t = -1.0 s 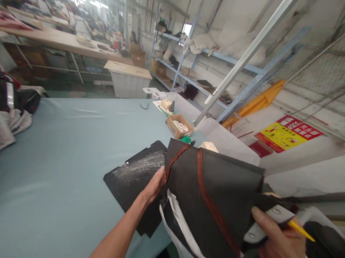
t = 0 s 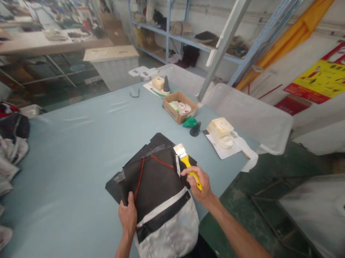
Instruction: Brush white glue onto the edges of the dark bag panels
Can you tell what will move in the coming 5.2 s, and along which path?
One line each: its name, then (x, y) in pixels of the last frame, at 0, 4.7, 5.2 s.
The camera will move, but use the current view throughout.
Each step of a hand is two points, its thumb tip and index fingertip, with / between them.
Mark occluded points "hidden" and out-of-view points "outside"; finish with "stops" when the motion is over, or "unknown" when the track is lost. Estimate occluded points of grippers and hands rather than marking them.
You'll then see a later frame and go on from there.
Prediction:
yellow-handled glue brush: (187, 163) (247, 144) (251, 147)
right hand: (189, 175)/(185, 173) (248, 141)/(247, 143) (253, 141)/(252, 144)

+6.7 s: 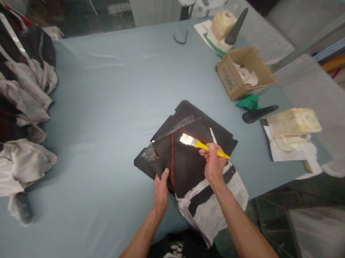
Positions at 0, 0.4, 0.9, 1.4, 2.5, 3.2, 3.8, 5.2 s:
dark bag panel with brown straps and white lining: (194, 176) (192, 177) (190, 170) (191, 169) (196, 169) (190, 170) (191, 167) (195, 164)
yellow-handled glue brush: (199, 145) (178, 150) (196, 138) (203, 126) (162, 147) (201, 124) (202, 121) (155, 149)
left hand: (167, 170)/(166, 166) (168, 170)/(169, 169) (168, 169)/(168, 168) (168, 169)/(168, 169) (168, 170)/(169, 172) (167, 168)/(166, 169) (168, 168)/(167, 171) (168, 170)/(170, 172)
right hand: (210, 143)/(207, 145) (181, 147)/(182, 149) (200, 135)/(199, 138) (207, 121)/(205, 126) (165, 145)/(166, 151) (203, 119)/(202, 126) (204, 115)/(204, 121) (155, 145)/(158, 153)

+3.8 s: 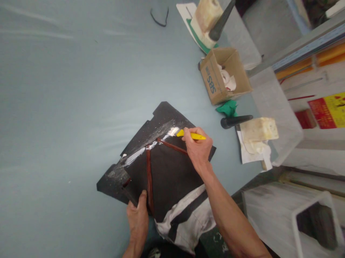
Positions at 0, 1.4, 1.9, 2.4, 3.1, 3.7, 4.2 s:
dark bag panel with brown straps and white lining: (171, 183) (175, 183) (171, 189) (175, 181) (169, 186) (165, 189) (166, 186)
yellow-handled glue brush: (184, 134) (125, 178) (149, 174) (129, 178) (163, 153) (158, 154) (168, 145)
right hand: (187, 128)/(186, 134) (124, 173)/(129, 181) (149, 168)/(154, 173) (130, 174)/(133, 181) (163, 152)/(165, 158) (162, 148)/(162, 155) (167, 142)/(168, 149)

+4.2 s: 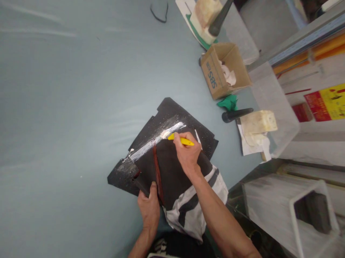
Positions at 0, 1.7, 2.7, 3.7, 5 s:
dark bag panel with brown straps and white lining: (172, 178) (176, 177) (277, 250) (326, 233) (205, 213)
yellow-handled glue brush: (174, 138) (196, 125) (258, 231) (329, 228) hidden
left hand: (153, 183)/(153, 184) (153, 185)/(153, 186) (219, 243)/(207, 208) (264, 206)/(245, 191) (197, 230)/(179, 208)
right hand: (174, 135)/(174, 142) (200, 119)/(199, 126) outside/(245, 243) (311, 215)/(315, 209) unknown

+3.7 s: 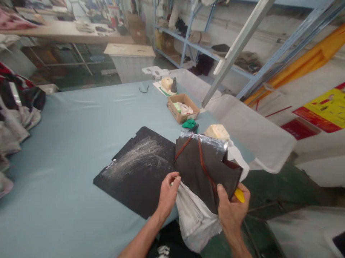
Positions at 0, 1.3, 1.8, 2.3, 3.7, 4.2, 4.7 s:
dark bag panel with brown straps and white lining: (204, 179) (147, 187) (23, 204) outside outside stops
yellow-handled glue brush: (239, 194) hidden hidden outside (114, 193) (134, 168) (128, 161)
left hand: (183, 176)/(183, 175) (146, 209)/(142, 200) unknown

